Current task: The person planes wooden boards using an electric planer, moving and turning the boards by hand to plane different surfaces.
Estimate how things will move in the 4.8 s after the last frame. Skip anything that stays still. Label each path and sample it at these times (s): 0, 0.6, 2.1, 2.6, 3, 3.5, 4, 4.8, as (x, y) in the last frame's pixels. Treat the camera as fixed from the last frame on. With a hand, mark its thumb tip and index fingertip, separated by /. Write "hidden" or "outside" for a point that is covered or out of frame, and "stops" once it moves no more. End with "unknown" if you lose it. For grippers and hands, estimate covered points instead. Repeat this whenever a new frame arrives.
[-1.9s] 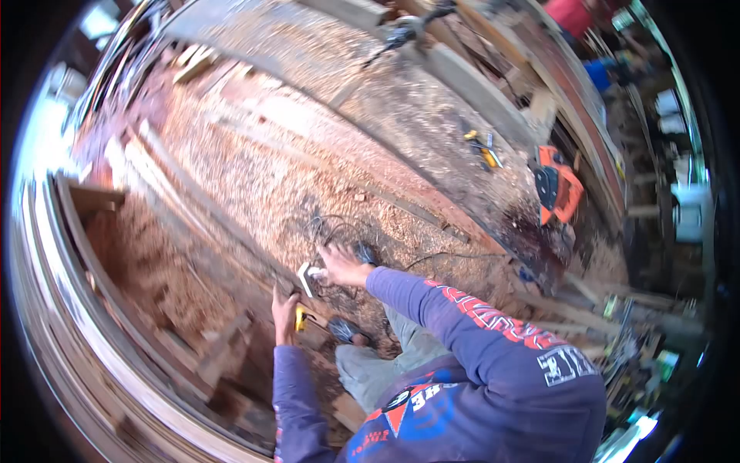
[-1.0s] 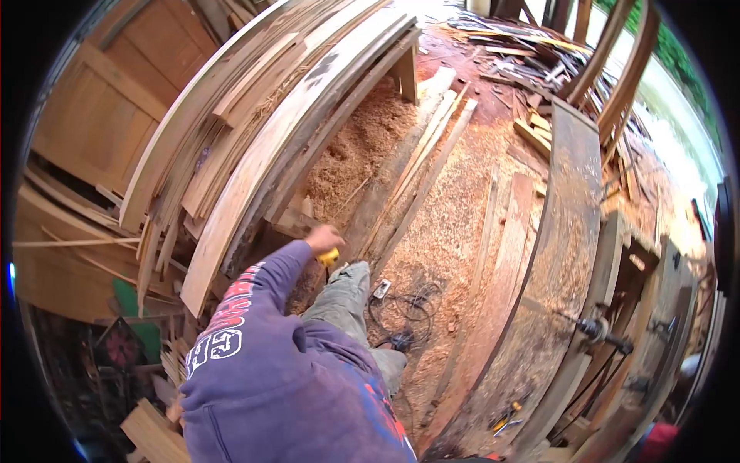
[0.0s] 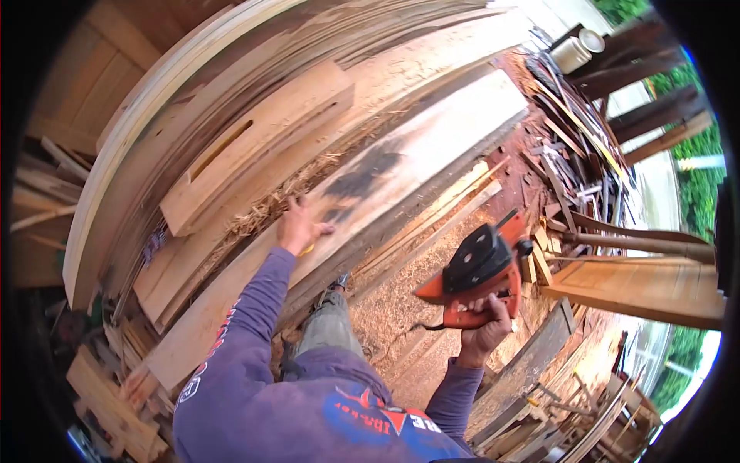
orange electric planer: (480, 275) (412, 168) (543, 98) (554, 80) (535, 72) (520, 104) (467, 115) (456, 135)
yellow tape measure: (305, 247) (297, 220) (315, 205) stops
long pale wooden board: (330, 214) (328, 249) (410, 224) (394, 192) (400, 188) (390, 219) (384, 238) (376, 246)
left hand: (335, 231)/(299, 193) (268, 197)/(283, 204) (405, 191)/(401, 206) (374, 146)/(348, 157) (376, 145)/(374, 159) (389, 159)/(388, 169) (342, 309)/(342, 300) (315, 327)/(322, 319)
right hand: (494, 296)/(494, 290) (445, 183)/(445, 180) (540, 91)/(509, 64) (544, 73)/(515, 54) (537, 92)/(517, 78) (528, 120)/(515, 111) (494, 116)/(485, 113) (483, 139)/(477, 134)

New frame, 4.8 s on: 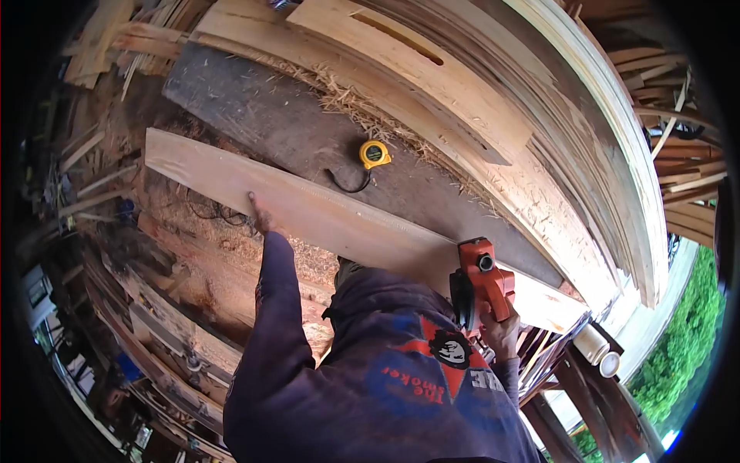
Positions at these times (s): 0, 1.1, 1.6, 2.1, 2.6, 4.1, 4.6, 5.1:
orange electric planer: (482, 285) (490, 282) (488, 284) (490, 291) (509, 310) (495, 294) (488, 291) (421, 251)
yellow tape measure: (373, 154) (396, 153) (515, 121) (509, 118) stops
long pale wooden board: (353, 228) (353, 262) (353, 262) (407, 251) (452, 331) stops
left hand: (254, 192)/(265, 192) (398, 163)/(397, 136) (513, 140)/(520, 93) (314, 169)/(320, 164) (403, 268)/(391, 257) (479, 276)/(478, 261) (475, 269)/(462, 260) (435, 287)/(435, 269)
right hand: (485, 307)/(489, 299) (491, 299)/(493, 290) (487, 298)/(493, 287) (492, 311)/(494, 306) (514, 332)/(514, 330) (490, 316)/(493, 303) (487, 315)/(491, 301) (423, 272)/(434, 261)

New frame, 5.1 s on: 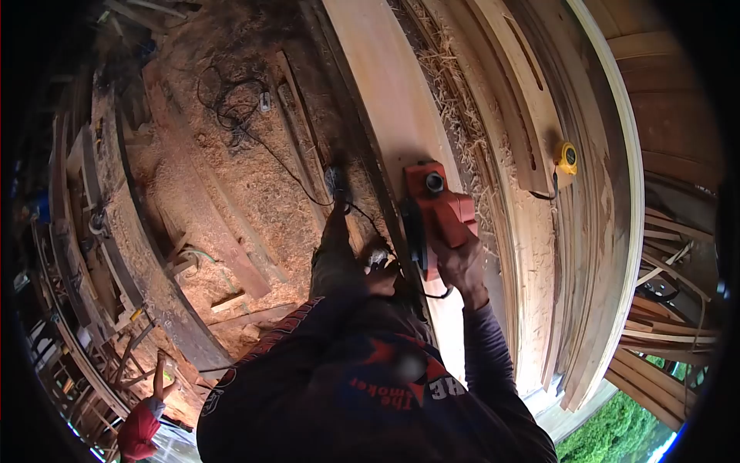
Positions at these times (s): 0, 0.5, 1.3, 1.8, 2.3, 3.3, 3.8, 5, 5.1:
orange electric planer: (439, 216) (351, 10) (452, 278) (358, 37) (366, 45) (382, 27) (374, 19) outside outside
left hand: (388, 287)/(396, 270) (320, 173)/(315, 173) (333, 278)/(335, 268) (276, 176)/(278, 168) (320, 31)/(320, 24) (387, 0)/(377, 9) outside outside outside
right hand: (432, 236)/(442, 236) outside (449, 310)/(452, 305) (348, 45)/(356, 45) (359, 54)/(364, 53) (364, 38)/(371, 37) (352, 7)/(356, 12) outside outside

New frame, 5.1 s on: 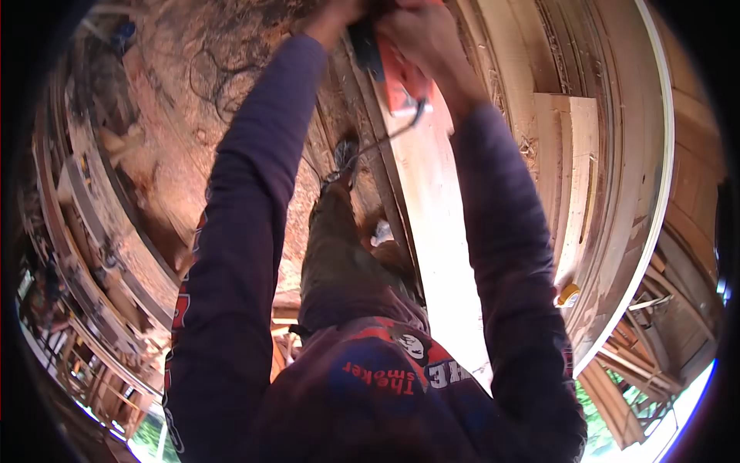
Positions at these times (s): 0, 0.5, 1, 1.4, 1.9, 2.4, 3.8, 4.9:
orange electric planer: (399, 52) (453, 301) (427, 104) outside (392, 55) (455, 323) outside (457, 309)
left hand: outside (454, 297)/(464, 283) (394, 71)/(384, 48) (348, 130)/(334, 104) (263, 179)/(262, 172) (343, 300)/(342, 292) (326, 224)/(314, 211) (330, 314)/(331, 310)
right hand: (391, 30)/(387, 27) (442, 329)/(449, 320) (409, 130)/(419, 124) outside (384, 46)/(384, 45) (445, 342)/(453, 336) outside (451, 323)/(454, 313)

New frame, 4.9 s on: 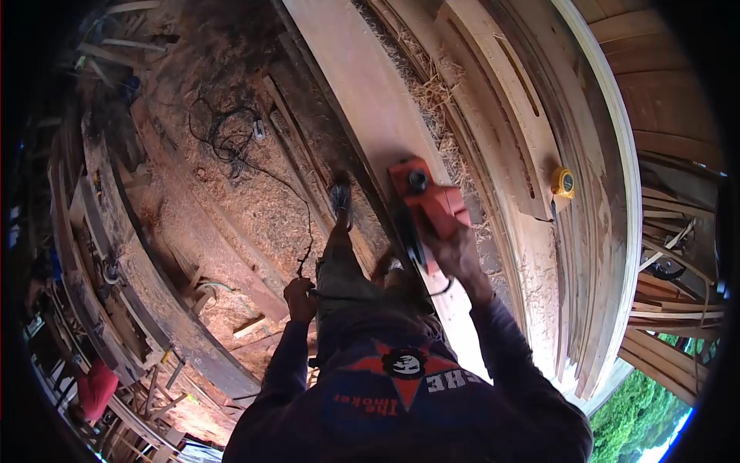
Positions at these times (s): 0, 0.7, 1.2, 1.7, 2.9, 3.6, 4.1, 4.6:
orange electric planer: (427, 211) (421, 150) (473, 248) (389, 59) (495, 361) (476, 218) (502, 383) (506, 314)
left hand: (312, 292)/(313, 286) (298, 262)/(297, 259) (339, 278)/(342, 270) (306, 248)/(304, 246) (406, 349)/(412, 343) (345, 325)/(345, 323) (441, 379)/(446, 376) (396, 361)/(399, 359)
right hand: (424, 226)/(429, 223) (418, 149)/(417, 146) (472, 273)/(478, 261) (376, 49)/(379, 55) (492, 381)/(495, 375) (461, 221)/(454, 219) (499, 402)/(502, 393) (493, 331)/(491, 327)

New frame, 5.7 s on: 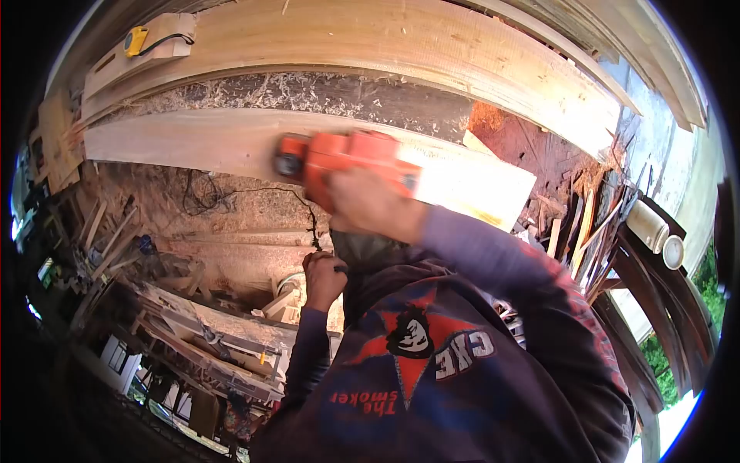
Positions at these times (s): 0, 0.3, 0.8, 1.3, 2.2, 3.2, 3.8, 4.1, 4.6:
orange electric planer: (345, 166) (289, 157) (476, 222) (206, 182) (170, 171) (126, 152) (334, 167) (368, 169) (137, 147)
left hand: (340, 272)/(345, 267) (331, 285)/(337, 281) (375, 266)/(386, 259) (314, 261)/(315, 255) (268, 250)/(268, 246) (222, 229)/(215, 224) (293, 247)/(293, 236) (315, 246)/(317, 235) (254, 237)/(254, 225)
right hand: (341, 218)/(339, 196) (259, 195)/(265, 188) (498, 260)/(493, 248) (219, 199)/(214, 190) (179, 180)/(177, 177) (121, 156)/(125, 152) (361, 197)/(353, 197) (399, 201)/(384, 206) (132, 146)/(132, 146)

